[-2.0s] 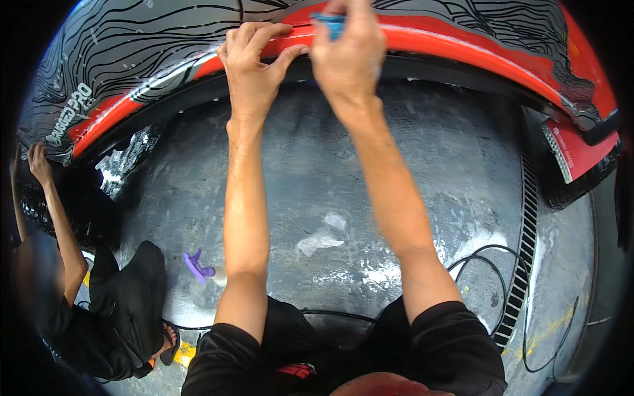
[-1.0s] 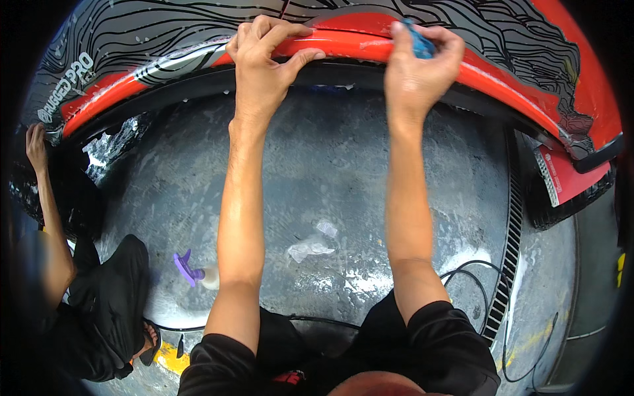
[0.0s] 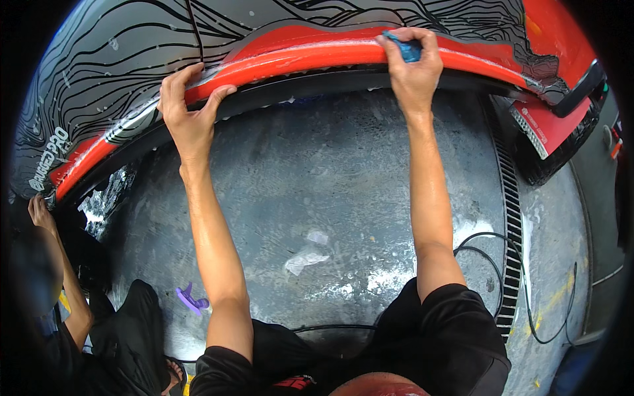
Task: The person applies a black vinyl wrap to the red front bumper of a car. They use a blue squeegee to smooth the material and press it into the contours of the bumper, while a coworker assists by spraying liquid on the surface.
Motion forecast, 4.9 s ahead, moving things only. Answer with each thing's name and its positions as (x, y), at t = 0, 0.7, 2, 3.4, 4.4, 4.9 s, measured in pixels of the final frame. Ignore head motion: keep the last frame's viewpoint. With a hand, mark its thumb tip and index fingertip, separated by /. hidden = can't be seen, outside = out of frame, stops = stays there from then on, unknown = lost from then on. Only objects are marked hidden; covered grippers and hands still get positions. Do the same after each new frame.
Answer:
blue clay bar: (407, 49) (452, 56) (451, 24) (470, 16) (445, 13) (449, 6)
left hand: (231, 84)/(201, 63) (211, 72)/(197, 67) (206, 71)/(199, 69) stops
right hand: (383, 35)/(400, 34) (436, 40)/(450, 45) (437, 7)/(447, 10) (443, 4)/(458, 5) outside outside

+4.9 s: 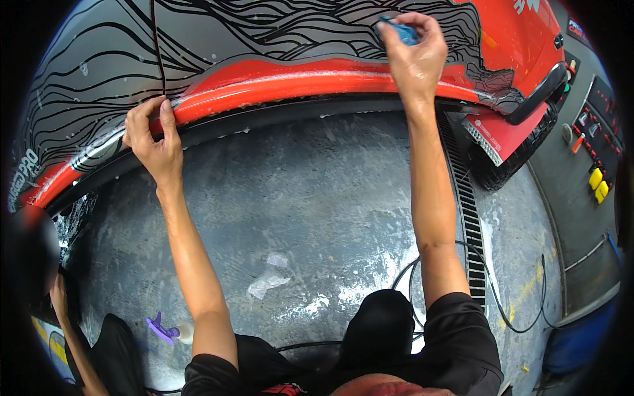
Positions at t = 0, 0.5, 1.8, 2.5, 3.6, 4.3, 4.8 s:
blue clay bar: (404, 34) (420, 33) (295, 101) (263, 65) (250, 87) (252, 95) (284, 74)
left hand: (168, 100)/(164, 98) (168, 98)/(164, 97) (293, 95)/(287, 66) (236, 72)/(226, 51) (246, 89)/(238, 70) (242, 81)/(238, 75) (237, 80)/(219, 59)
right hand: (388, 20)/(406, 18) (394, 20)/(411, 20) (300, 57)/(279, 61) (271, 75)/(265, 50) (255, 97)/(249, 81) (246, 100)/(236, 79) (270, 69)/(274, 64)

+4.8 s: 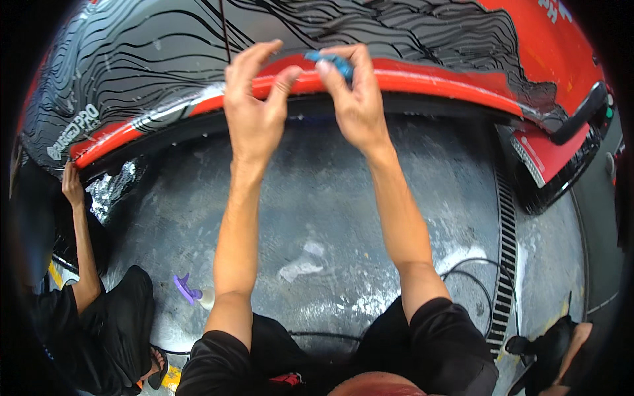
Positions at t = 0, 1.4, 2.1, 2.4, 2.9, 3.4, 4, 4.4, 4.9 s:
blue clay bar: (337, 66) (403, 34) (423, 33) (402, 37) (413, 46) (411, 46) (410, 45) (411, 49) (421, 50)
left hand: (296, 67)/(282, 48) (277, 76)/(275, 79) (286, 80)/(283, 76) stops
right hand: (324, 60)/(329, 57) (398, 30)/(404, 23) (399, 25)/(406, 20) (392, 28)/(399, 21) (396, 26)/(402, 32) (395, 23)/(402, 29) (396, 24)/(402, 29) (396, 26)/(402, 31) (418, 29)/(412, 21)

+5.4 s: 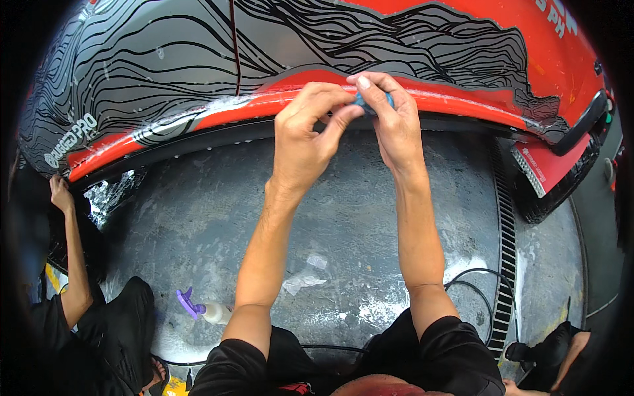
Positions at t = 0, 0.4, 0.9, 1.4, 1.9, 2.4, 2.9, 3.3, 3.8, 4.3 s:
blue clay bar: (371, 102) (352, 96) (344, 104) (324, 87) (310, 83) (228, 11) (247, 14) (242, 17) (210, 23) (255, 10)
left hand: (358, 114)/(350, 92) (332, 95)/(331, 82) (322, 96)/(317, 93) (310, 88)/(309, 80) (304, 84)/(311, 73) outside outside outside (234, 0)/(225, 4) outside
right hand: (360, 80)/(349, 80) (344, 97)/(343, 80) (332, 111)/(334, 84) (338, 93)/(345, 68) (321, 88)/(325, 60) (342, 78)/(349, 64) (341, 81)/(350, 68) (331, 87)/(342, 72) (329, 90)/(341, 74) (335, 91)/(348, 75)

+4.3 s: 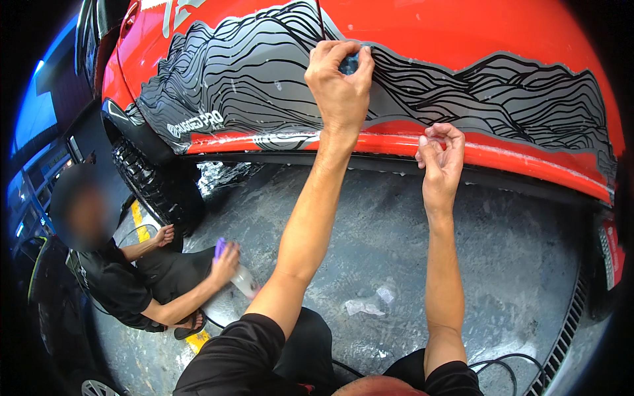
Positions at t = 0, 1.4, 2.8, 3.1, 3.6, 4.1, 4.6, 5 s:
blue clay bar: (351, 62) (340, 60) (370, 67) (369, 66) (343, 68) (374, 78) (351, 68) (373, 81)
left hand: (373, 51)/(365, 49) (363, 50)/(354, 49) (381, 56)/(373, 52) (383, 57)/(376, 56) (361, 55)/(353, 52) (381, 63)/(377, 58) (366, 59)/(361, 55) (373, 62)/(369, 57)
right hand: (421, 140)/(434, 126) (429, 137)/(445, 122) stops

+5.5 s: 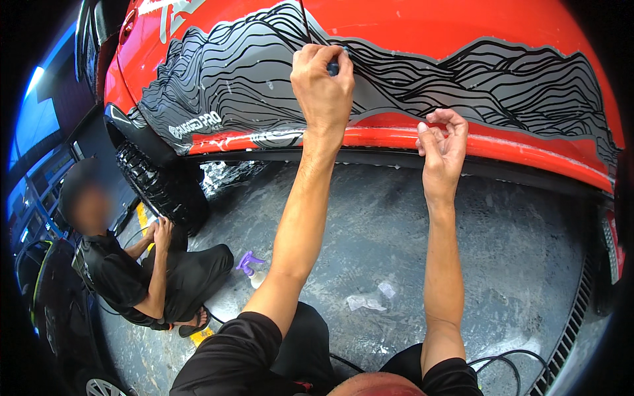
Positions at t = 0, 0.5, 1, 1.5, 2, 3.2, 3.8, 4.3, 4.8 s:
blue clay bar: (334, 66) (365, 75) (414, 78) (397, 121) (383, 123) (385, 136) (397, 136) (363, 64) (352, 38)
left hand: (349, 55)/(345, 52) (372, 61)/(367, 58) (418, 67)/(415, 64) (392, 104)/(391, 100) (365, 121)/(373, 107) (384, 129)/(385, 115) (384, 124)/(386, 118) (348, 110)/(353, 102) (345, 112)/(352, 108)
right hand: (419, 127)/(436, 111) (423, 126)/(441, 110) (437, 122)/(455, 109) (407, 123)/(397, 109) (369, 135)/(380, 115) (376, 137)/(387, 124) (388, 132)/(392, 122) (344, 63)/(352, 54) (334, 39)/(345, 29)

